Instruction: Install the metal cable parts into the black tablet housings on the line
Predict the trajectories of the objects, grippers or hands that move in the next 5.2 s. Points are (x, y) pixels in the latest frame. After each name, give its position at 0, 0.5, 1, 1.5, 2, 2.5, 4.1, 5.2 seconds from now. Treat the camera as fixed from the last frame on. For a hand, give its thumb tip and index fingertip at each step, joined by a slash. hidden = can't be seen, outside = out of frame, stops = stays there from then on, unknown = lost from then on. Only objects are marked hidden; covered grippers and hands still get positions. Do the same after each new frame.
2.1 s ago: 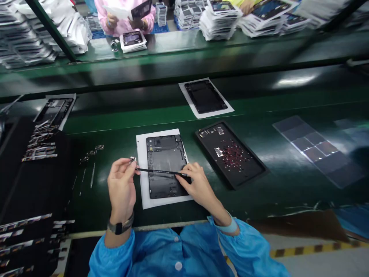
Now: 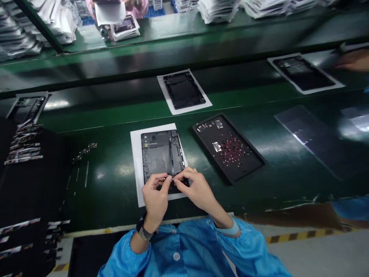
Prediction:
black tablet housing on white sheet: (161, 160) (161, 160) (161, 160) (161, 160) (161, 160) (164, 164) (136, 98) (94, 95)
black tablet housing on white sheet: (184, 90) (184, 90) (184, 90) (184, 90) (184, 90) (184, 90) hidden (165, 165)
flex cable with small metal board: (172, 162) (177, 162) (181, 164) (184, 166) (185, 166) (157, 177) (87, 95) (87, 95)
left hand: (170, 176)/(167, 175) (170, 180)/(170, 168) (172, 181)/(172, 167) (173, 181)/(173, 169) (172, 182)/(173, 170) (157, 181)/(153, 174) (128, 74)/(128, 72) (74, 181)/(73, 176)
right hand: (175, 179)/(173, 183) (176, 178)/(172, 180) (177, 175)/(175, 182) (176, 175)/(176, 183) (175, 175)/(177, 184) (182, 129)/(178, 129) unknown

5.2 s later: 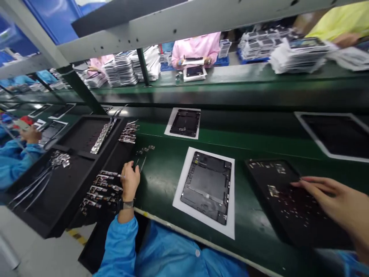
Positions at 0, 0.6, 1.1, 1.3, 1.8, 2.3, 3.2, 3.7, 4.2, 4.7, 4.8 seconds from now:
flex cable with small metal board: (136, 161) (141, 154) (186, 173) (215, 184) (203, 183) (209, 173) (215, 174) (212, 174) (212, 171) stops
left hand: (136, 165)/(136, 162) (144, 154)/(142, 154) (187, 174)/(184, 165) (221, 185)/(225, 186) (215, 179)/(220, 184) (210, 172)/(213, 170) (215, 172)/(213, 169) (212, 172)/(207, 168) (210, 174)/(212, 164) stops

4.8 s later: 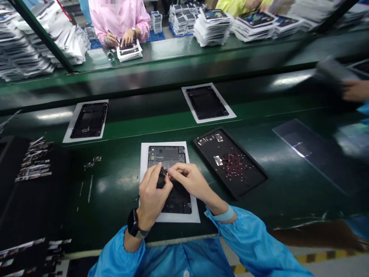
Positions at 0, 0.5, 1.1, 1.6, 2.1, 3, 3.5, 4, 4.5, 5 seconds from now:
flex cable with small metal board: (164, 172) (131, 191) (161, 192) (166, 188) (163, 185) (178, 184) (180, 185) (181, 183) stops
left hand: (164, 175)/(164, 162) (121, 178)/(116, 173) (149, 194)/(145, 190) (159, 199)/(157, 193) (155, 200)/(149, 191) (167, 198)/(163, 194) (173, 198)/(169, 195) (175, 198)/(169, 195) (175, 197)/(170, 195) (177, 200)/(173, 190)
right hand: (167, 170)/(168, 179) (186, 192)/(189, 198) (179, 204)/(179, 206) (178, 202)/(175, 196) (178, 203)/(171, 204) (179, 204)/(176, 204) (183, 201)/(182, 206) (183, 200)/(183, 205) (182, 198)/(181, 203) (185, 195)/(183, 204)

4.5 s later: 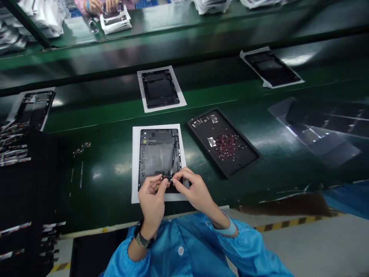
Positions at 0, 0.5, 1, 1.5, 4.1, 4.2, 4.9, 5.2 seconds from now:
flex cable with small metal board: (173, 162) (174, 164) (174, 164) (167, 165) (66, 101) stops
flex cable with small metal board: (73, 171) (73, 171) (73, 171) (73, 171) (76, 161) (70, 171) (86, 158) (80, 161)
left hand: (167, 178)/(162, 176) (169, 181)/(165, 172) (169, 181)/(166, 172) (166, 184)/(161, 179) (72, 167)/(74, 164) (68, 173)/(68, 168) (80, 156)/(78, 157) (81, 158)/(76, 161)
right hand: (174, 178)/(173, 183) (176, 175)/(175, 184) (174, 176)/(172, 185) (176, 176)/(172, 183) (224, 136)/(227, 141) (232, 139)/(233, 139) (191, 135)/(190, 136) (171, 141)/(170, 142)

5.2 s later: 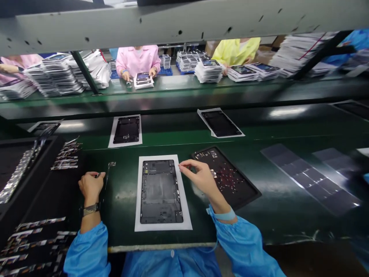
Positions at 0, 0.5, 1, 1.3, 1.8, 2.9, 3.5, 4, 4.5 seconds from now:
flex cable with small metal board: (99, 175) (154, 181) (162, 182) (163, 182) (163, 182) (163, 179) (162, 177) (163, 179) (153, 182)
left hand: (102, 173)/(98, 175) (153, 178)/(149, 175) (162, 180)/(159, 180) (163, 181)/(161, 181) (163, 180)/(161, 180) (165, 186)/(164, 178) (166, 184)/(162, 177) (164, 186)/(163, 176) (156, 186)/(158, 183)
right hand: (180, 166)/(178, 168) (164, 187)/(166, 191) (166, 188)/(168, 192) (168, 187)/(169, 191) (167, 186)/(168, 191) (168, 185)/(169, 190) (166, 182)/(167, 187) (167, 180)/(167, 189) (173, 185)/(173, 192)

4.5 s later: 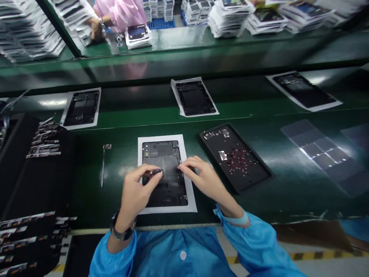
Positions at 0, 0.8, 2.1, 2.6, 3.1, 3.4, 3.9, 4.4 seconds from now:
flex cable with small metal board: (156, 172) (145, 176) (174, 179) (177, 180) (179, 179) (180, 179) (180, 180) (178, 182)
left hand: (159, 173)/(160, 170) (132, 182)/(127, 178) (167, 193)/(164, 190) (170, 195)/(167, 183) (172, 197)/(170, 185) stops
right hand: (178, 170)/(178, 177) (174, 194)/(174, 198) (172, 197)/(172, 205) (172, 195)/(170, 202) (174, 196)/(175, 206) (175, 197)/(176, 208) (174, 198)/(174, 209) (175, 189)/(176, 201)

